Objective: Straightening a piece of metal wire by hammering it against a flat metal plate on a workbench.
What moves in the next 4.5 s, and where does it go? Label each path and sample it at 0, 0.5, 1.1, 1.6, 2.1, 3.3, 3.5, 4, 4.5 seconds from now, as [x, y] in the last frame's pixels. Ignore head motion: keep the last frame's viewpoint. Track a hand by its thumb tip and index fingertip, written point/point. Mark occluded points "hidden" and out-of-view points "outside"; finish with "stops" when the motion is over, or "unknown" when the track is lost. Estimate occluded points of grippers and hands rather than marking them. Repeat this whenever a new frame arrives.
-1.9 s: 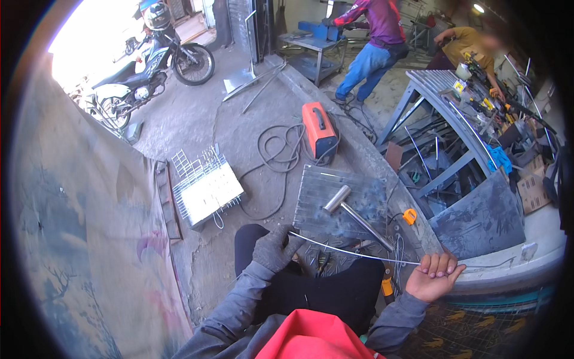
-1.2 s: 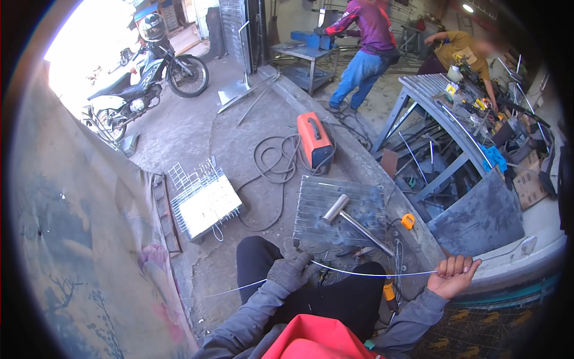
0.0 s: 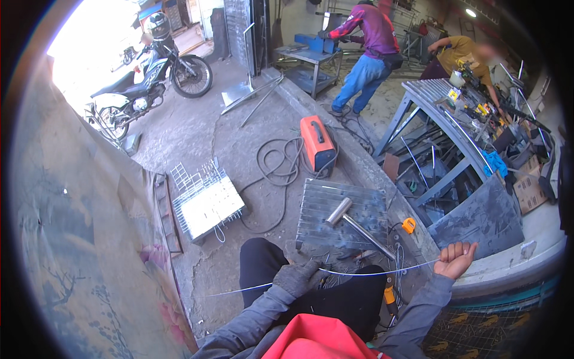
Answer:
long thin metal wire: [359, 275] [351, 271] [349, 270] [340, 296] [346, 301] [344, 293] [348, 276] [360, 275] [350, 292]
left hand: [323, 275]/[317, 266] [324, 275]/[317, 268] [326, 277]/[319, 271] [324, 308]/[316, 303] [325, 312]/[338, 299] [310, 308]/[318, 299] [306, 280]/[308, 272] [319, 283]/[310, 279] [330, 296]/[322, 290]
right hand: [479, 243]/[465, 254] [475, 227]/[463, 238] [470, 211]/[459, 224] [463, 204]/[453, 220] [468, 227]/[462, 237] [452, 242]/[449, 248] [468, 249]/[461, 255] [484, 254]/[468, 259] [484, 253]/[471, 263]

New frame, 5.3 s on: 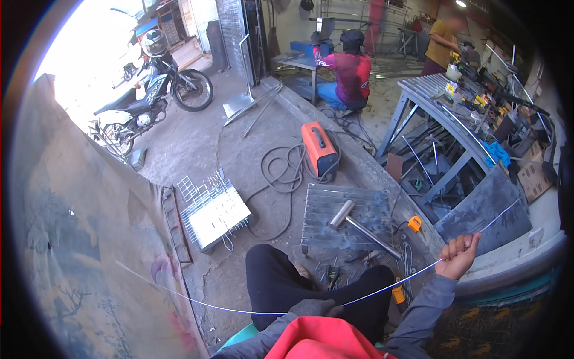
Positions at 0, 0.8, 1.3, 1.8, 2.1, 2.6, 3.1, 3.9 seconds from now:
long thin metal wire: [348, 303] [358, 299] [363, 301] [365, 310] [366, 311] [369, 312] [369, 310] [371, 308]
left hand: [338, 310]/[333, 308] [346, 303]/[340, 302] [357, 307]/[348, 303] unknown
right hand: [482, 233]/[468, 246] [510, 266]/[495, 277] [519, 278]/[506, 288] [521, 271]/[509, 282] [523, 268]/[510, 280] [523, 258]/[511, 270] [521, 247]/[510, 259] [513, 229]/[504, 242]

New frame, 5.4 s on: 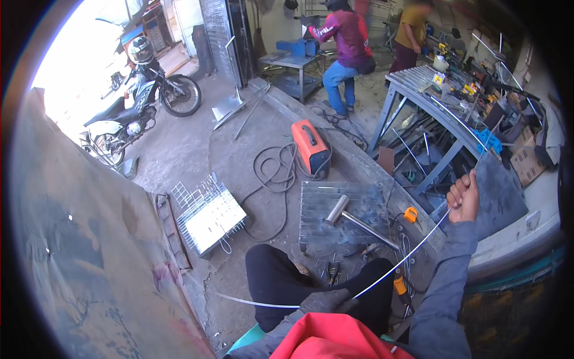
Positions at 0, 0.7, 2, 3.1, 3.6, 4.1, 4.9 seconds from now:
long thin metal wire: [361, 293] [364, 219] [292, 267] [274, 256] [316, 257] [316, 232] [315, 215]
left hand: [348, 294]/[344, 285] [291, 257]/[292, 252] [234, 279]/[234, 275] [335, 263]/[335, 251] [258, 263]/[259, 258] [273, 237]/[267, 231] [292, 218]/[285, 215]
right hand: [478, 171]/[472, 184] [426, 186]/[417, 181] [398, 238]/[389, 234] [487, 231]/[480, 225] [387, 243]/[382, 243] [335, 229]/[329, 232] [366, 244]/[373, 236]

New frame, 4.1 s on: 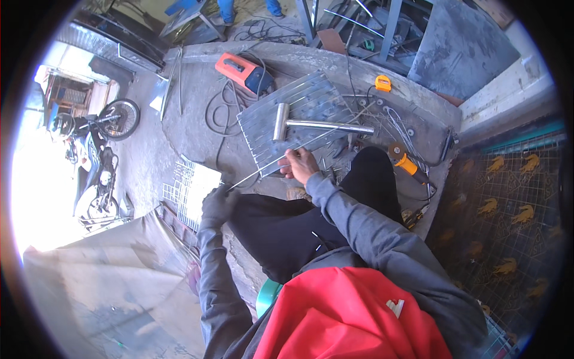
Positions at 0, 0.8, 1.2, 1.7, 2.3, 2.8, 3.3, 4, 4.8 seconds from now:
long thin metal wire: [274, 162] [267, 145] [285, 145] [284, 157] [280, 160] [282, 159] [281, 160] [240, 173] [184, 203]
steel hammer: [310, 124] [312, 130] [350, 166] [362, 157] [345, 146] [354, 148] [357, 140] [363, 134] [379, 127]
left hand: [236, 192]/[230, 189] [246, 162]/[241, 162] [255, 163]/[251, 165] [257, 171]/[250, 177] [258, 171]/[251, 176] [258, 174]/[253, 174] [256, 177]/[255, 177] [225, 197]/[214, 187] [218, 178]/[213, 177]
right hand: [289, 149]/[287, 154] [334, 145]/[338, 133] [375, 186]/[380, 175] [375, 186]/[380, 185] [354, 165]/[366, 170] [363, 171]/[369, 179] [364, 162]/[371, 170] [368, 156]/[370, 160] [385, 143]/[386, 152]

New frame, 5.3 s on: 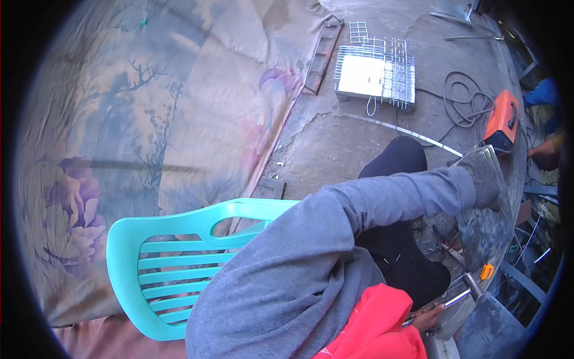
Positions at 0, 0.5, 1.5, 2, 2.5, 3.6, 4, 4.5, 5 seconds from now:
long thin metal wire: [439, 145] [437, 149] [434, 152] [438, 140] [438, 157] [453, 180] [449, 182] [447, 183] [443, 178]
steel hammer: [458, 298] [458, 295] [460, 294] [460, 294] [460, 295] [458, 294] [458, 293] [465, 280] [465, 263]
left hand: [492, 209]/[489, 186] [498, 219]/[495, 203] [490, 214]/[487, 195] [494, 212]/[495, 204] [494, 228]/[495, 215] [435, 148]/[426, 135] [420, 136]/[412, 124] [423, 138]/[414, 128] [411, 124]/[407, 107]
right hand: [445, 306]/[435, 303] [446, 303]/[436, 303] [449, 301]/[439, 301] [449, 301]/[438, 301] [448, 303]/[437, 303] [441, 300]/[432, 302] [440, 298]/[428, 302] [444, 289]/[434, 292] [448, 275]/[437, 282]

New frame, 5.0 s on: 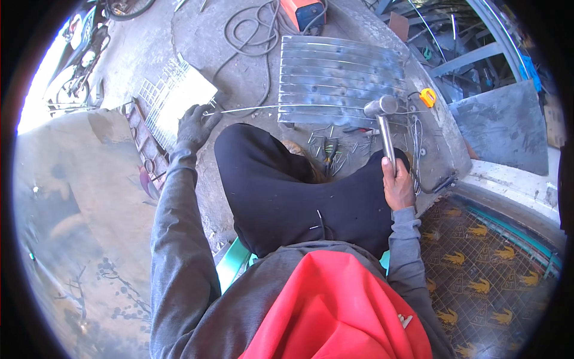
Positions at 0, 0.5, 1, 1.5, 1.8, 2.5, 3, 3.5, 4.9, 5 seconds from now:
long thin metal wire: [291, 105] [328, 106] [319, 104] [310, 76] [316, 99] [307, 144] [335, 167] [339, 171] [284, 169] [283, 172]
steel hammer: [386, 134] [376, 133] [387, 142] [386, 128] [375, 104] [378, 108] stops
left hand: [219, 116]/[206, 108] [282, 104]/[272, 86] [281, 107]/[264, 108] [249, 90]/[240, 94] [255, 108]/[245, 111] [268, 142]/[259, 143] [399, 174]/[401, 156] [431, 188]/[437, 165] [446, 198]/[424, 184] [443, 200]/[424, 188]
right hand: [385, 160]/[388, 172] [375, 161]/[378, 168] [386, 171]/[382, 178] [392, 154]/[402, 146] [387, 128]/[394, 120] [430, 167]/[446, 163] [471, 187]/[489, 179] [466, 190]/[486, 183] [467, 180]/[474, 170] [465, 183]/[474, 172]

